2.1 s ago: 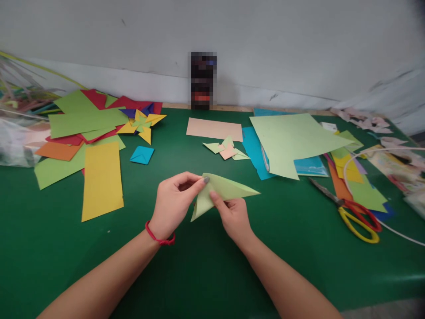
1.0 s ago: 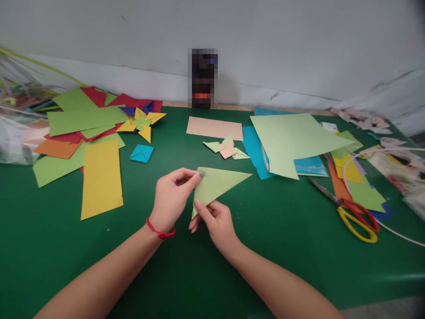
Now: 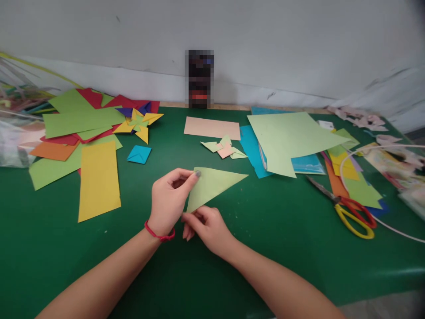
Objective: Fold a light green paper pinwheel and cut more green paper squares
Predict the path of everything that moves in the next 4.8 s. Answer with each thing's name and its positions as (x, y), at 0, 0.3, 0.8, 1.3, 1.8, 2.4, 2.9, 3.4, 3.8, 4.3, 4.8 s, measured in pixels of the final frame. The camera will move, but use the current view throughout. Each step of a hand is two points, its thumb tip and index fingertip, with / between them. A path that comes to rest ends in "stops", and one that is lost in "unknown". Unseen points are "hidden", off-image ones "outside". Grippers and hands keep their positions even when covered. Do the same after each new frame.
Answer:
light green folded paper triangle: (210, 184) (211, 184) (212, 189) (213, 189) (212, 188) (216, 193) (218, 194) (215, 190) (212, 185) (213, 189) (210, 182)
left hand: (197, 173)/(196, 178) (198, 175)/(198, 181) (201, 177)/(201, 183) (200, 178)/(200, 184) (200, 178)/(199, 183) (206, 183)/(205, 188) (207, 185)/(206, 189) (204, 184)/(204, 187) (200, 178)/(199, 182) (203, 178)/(201, 182) (198, 174)/(197, 179)
right hand: (182, 217)/(183, 229) (199, 202)/(200, 199) (210, 188)/(207, 212) (208, 190)/(206, 209) (209, 190)/(206, 206) (214, 186)/(214, 191) (231, 181)/(223, 191) (238, 175)/(233, 175) (248, 171)/(230, 170) (215, 189)/(213, 205) (199, 197)/(197, 195)

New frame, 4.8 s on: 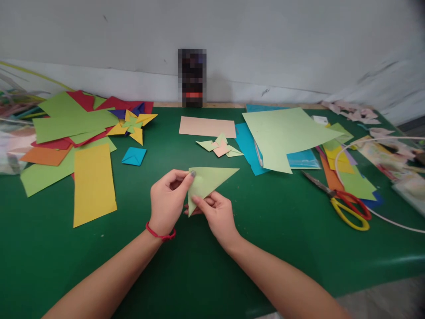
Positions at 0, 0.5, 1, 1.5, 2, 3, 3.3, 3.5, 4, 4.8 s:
light green folded paper triangle: (206, 182) (202, 177) (204, 182) (208, 180) (205, 179) (209, 174) (212, 169) (212, 170) (205, 184) (214, 195)
left hand: (193, 174)/(192, 179) (189, 171)/(188, 175) (193, 173)/(192, 179) (212, 188)/(209, 179) (208, 188)/(207, 183) (203, 189)/(201, 188) (200, 182)/(199, 173) (200, 180)/(200, 176) (201, 185)/(200, 188) (202, 196)/(214, 193)
right hand: (195, 197)/(193, 195) (187, 207)/(191, 198) (209, 183)/(205, 181) (214, 178)/(214, 182) (220, 175)/(217, 183) (230, 169)/(221, 183) (233, 167)/(222, 180) (233, 165)/(224, 181) (223, 171)/(222, 176) (216, 186)/(210, 169)

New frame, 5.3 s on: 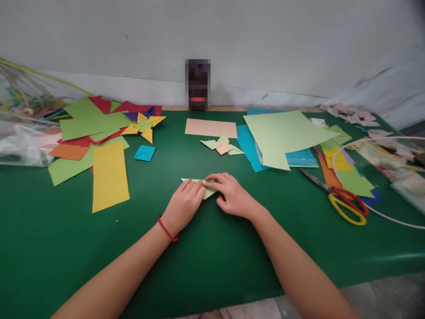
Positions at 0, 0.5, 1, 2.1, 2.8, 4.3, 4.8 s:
right hand: (222, 194)/(204, 185) (214, 196)/(211, 192) (213, 186)/(214, 189) (213, 185)/(214, 190) (220, 191)/(212, 185) (216, 191)/(219, 193) (215, 191)/(216, 193)

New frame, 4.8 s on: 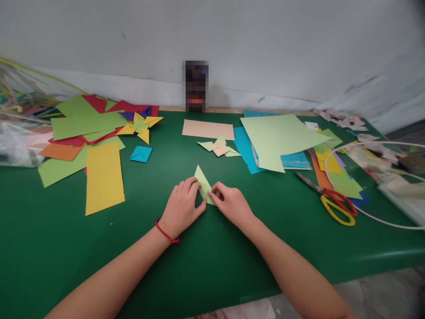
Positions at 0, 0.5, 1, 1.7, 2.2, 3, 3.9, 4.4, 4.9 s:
left hand: (203, 198)/(202, 188) (191, 187)/(197, 180) (193, 192)/(201, 190) (194, 198)/(199, 192) (186, 195)/(193, 191) (191, 188)/(191, 189) (192, 186)/(194, 180) stops
right hand: (212, 193)/(213, 195) (212, 193)/(211, 193) (211, 192)/(207, 185) (212, 195)/(206, 187) (214, 192)/(208, 188) (212, 188)/(211, 192) (211, 186)/(213, 189) stops

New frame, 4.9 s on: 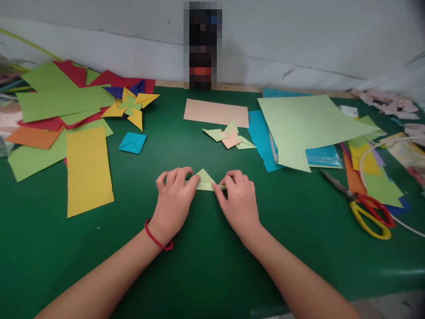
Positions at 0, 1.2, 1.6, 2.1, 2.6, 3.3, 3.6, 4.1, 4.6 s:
light green folded paper triangle: (205, 182) (204, 182) (203, 182) (203, 181) (204, 179) (197, 182) (196, 186) (200, 183) (208, 185)
left hand: (193, 184)/(198, 181) (183, 186)/(190, 184) (199, 189)/(191, 184) (191, 188)/(189, 184) (194, 181)/(182, 162) (208, 191)/(207, 192) (206, 193)/(203, 201) (180, 181)/(201, 195) (196, 192)/(204, 196)
right hand: (217, 185)/(222, 187) (228, 190)/(220, 181) (223, 188)/(219, 182) (219, 183)/(217, 179) (216, 183)/(219, 185) (214, 196)/(216, 193) (212, 197)/(216, 198) (218, 193)/(221, 194) (227, 185)/(227, 186)

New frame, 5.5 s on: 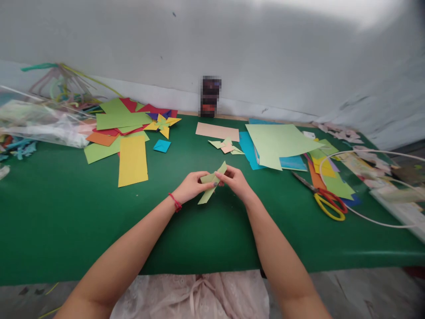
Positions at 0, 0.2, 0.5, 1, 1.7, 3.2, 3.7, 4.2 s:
light green folded paper triangle: (212, 182) (212, 187) (207, 175) (205, 173) (207, 167) (208, 165) stops
left hand: (217, 185)/(216, 184) (214, 185)/(214, 187) (209, 173)/(209, 171) stops
right hand: (217, 175)/(218, 177) (214, 177)/(215, 179) (220, 170)/(217, 162) (215, 179)/(209, 178) (212, 174)/(214, 175) (216, 171)/(217, 171) (213, 172)/(215, 174) (214, 173)/(217, 176)

